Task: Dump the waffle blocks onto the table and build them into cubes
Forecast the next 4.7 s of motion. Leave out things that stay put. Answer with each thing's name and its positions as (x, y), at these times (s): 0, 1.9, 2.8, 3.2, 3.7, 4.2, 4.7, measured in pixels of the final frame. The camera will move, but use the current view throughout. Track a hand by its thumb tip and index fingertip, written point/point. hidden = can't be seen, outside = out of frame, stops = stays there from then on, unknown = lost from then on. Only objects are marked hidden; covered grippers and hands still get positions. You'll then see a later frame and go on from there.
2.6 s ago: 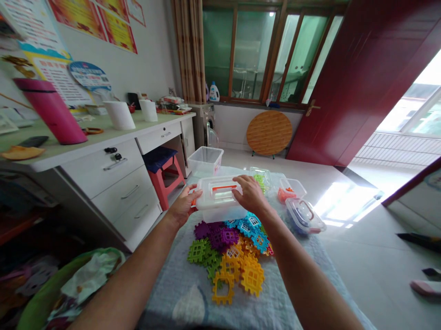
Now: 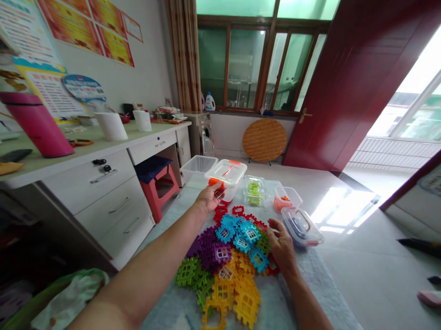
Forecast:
thin transparent plastic tub: (254, 192) (254, 192) (237, 215) (232, 209) (233, 200) (220, 201) (210, 200)
thin transparent tub lid: (254, 183) (254, 183) (240, 206) (238, 204) (242, 203) (265, 227) (275, 229)
bunch of lime green waffle blocks: (254, 192) (254, 192) (238, 215) (231, 211) (234, 203) (224, 207) (232, 234)
left hand: (222, 183)/(218, 184) (243, 186)/(243, 188) (231, 218)/(230, 215) (237, 220)/(232, 210) (234, 206)/(222, 196) (216, 221)/(213, 201) (207, 226)/(197, 203)
right hand: (267, 228)/(268, 221) (264, 230)/(262, 227) (252, 225)/(256, 213) (247, 230)/(245, 221) (243, 237)/(243, 235) (268, 225)/(267, 225) (279, 227)/(278, 229)

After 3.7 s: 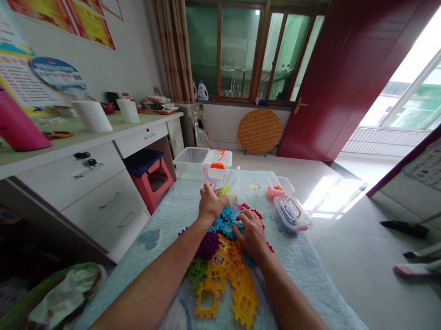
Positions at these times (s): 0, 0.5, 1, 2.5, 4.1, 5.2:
thin transparent plastic tub: (225, 191) (210, 191) (199, 190) (230, 191) (240, 171) (240, 171)
thin transparent tub lid: (234, 192) (256, 215) (266, 217) (233, 184) (241, 164) (241, 165)
small clear box with pink latches: (291, 218) (291, 218) (291, 218) (291, 218) (291, 218) (282, 213)
small clear lid with handle: (293, 212) (293, 212) (293, 212) (293, 212) (293, 212) (283, 208)
bunch of lime green waffle blocks: (225, 193) (214, 197) (221, 223) stops
bunch of dark purple waffle blocks: (290, 217) (290, 217) (290, 217) (290, 217) (290, 217) (281, 214)
left hand: (227, 196)/(214, 186) (208, 211)/(204, 192) (198, 216)/(187, 194) (217, 197)/(217, 194) (239, 169)/(240, 172) (265, 202)/(260, 200)
right hand: (235, 225)/(235, 224) (259, 213)/(258, 213) (269, 214)/(269, 216) (254, 225)/(254, 214) (255, 222)/(253, 213) (294, 212)/(293, 214)

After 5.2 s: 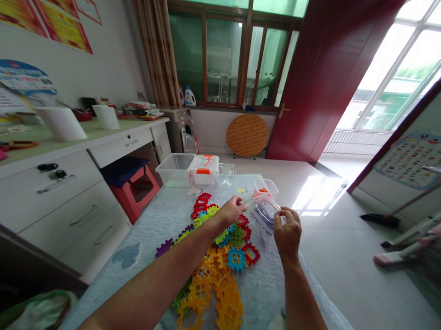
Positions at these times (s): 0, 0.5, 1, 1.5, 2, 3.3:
small clear box with pink latches: (266, 215) (234, 227) (225, 229) (225, 226) (215, 228) (185, 211)
small clear lid with handle: (267, 210) (234, 221) (225, 225) (225, 221) (221, 221) (237, 220)
bunch of dark purple waffle blocks: (266, 216) (233, 224) (226, 226) (225, 224) (221, 225) (217, 216)
left hand: (249, 206)/(245, 203) (220, 209)/(217, 214) (205, 214)/(209, 219) (202, 216)/(208, 210) (211, 239)/(202, 207) (177, 198)/(175, 188)
right hand: (278, 213)/(276, 216) (253, 219)/(254, 208) (245, 219)/(241, 218) (249, 217)/(242, 217) (237, 222)/(232, 223) (242, 219)/(240, 228)

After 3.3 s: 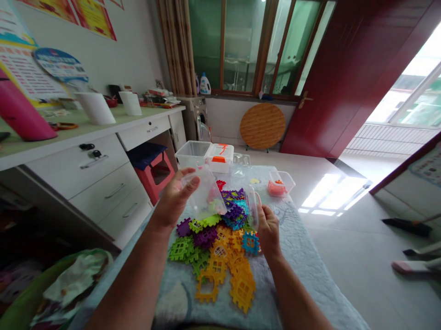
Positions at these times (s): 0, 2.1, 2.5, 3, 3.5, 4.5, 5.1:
small clear box with pink latches: (205, 193) (231, 206) (231, 205) (237, 198) (262, 162) (262, 172) (263, 171)
small clear lid with handle: (253, 207) (232, 198) (232, 198) (239, 193) (263, 157) (263, 167) (264, 166)
right hand: (259, 206)/(255, 215) (246, 218)/(256, 196) (247, 216)/(253, 195) (256, 200)/(257, 202) (262, 170)/(267, 177) (258, 169)/(263, 173) (258, 166)/(260, 169)

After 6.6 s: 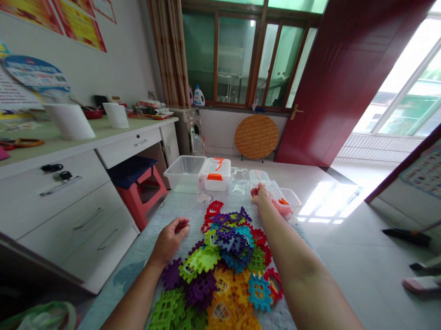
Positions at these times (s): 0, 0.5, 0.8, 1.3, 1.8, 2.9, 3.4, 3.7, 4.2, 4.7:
small clear lidless box: (287, 203) (287, 203) (287, 203) (287, 202) (287, 205) (222, 237) (247, 210) (277, 202) (282, 196) (280, 193)
bunch of orange waffle blocks: (283, 207) (283, 207) (283, 207) (282, 208) (281, 208) (223, 239) (209, 256) (212, 255) stops
left hand: (190, 227)/(189, 222) (191, 227)/(189, 223) (191, 227)/(189, 223) (191, 227)/(189, 222) (189, 226)/(188, 221) (193, 221)/(214, 221) (212, 251)/(217, 228) (213, 250)/(216, 229) (208, 236)/(210, 227) (208, 236)/(210, 228)
right hand: (258, 180)/(257, 181) (266, 207)/(269, 203) (258, 208)/(261, 201) (274, 209)/(274, 198) (281, 211)/(280, 214) (240, 242)/(243, 243) (266, 224)/(269, 227) (283, 208)/(283, 211) (278, 198)/(275, 198) (275, 194)/(273, 193)

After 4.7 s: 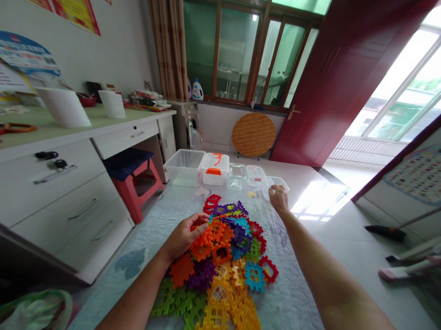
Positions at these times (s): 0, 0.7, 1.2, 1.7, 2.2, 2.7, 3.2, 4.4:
bunch of orange waffle blocks: (212, 240) (212, 240) (212, 240) (214, 236) (213, 228) (212, 234) (211, 239) (211, 239)
left hand: (208, 226)/(210, 219) (208, 227)/(210, 220) (212, 240)/(212, 221) (216, 259)/(218, 217) (216, 244)/(212, 211) (210, 220)/(219, 212) (234, 219)/(226, 204) outside/(226, 287)
right hand: (271, 189)/(269, 189) (271, 191)/(268, 188) (267, 197)/(267, 192) (227, 261)/(228, 217) (236, 240)/(236, 232) (260, 223)/(262, 229) (252, 223)/(251, 219) (244, 232)/(245, 215)

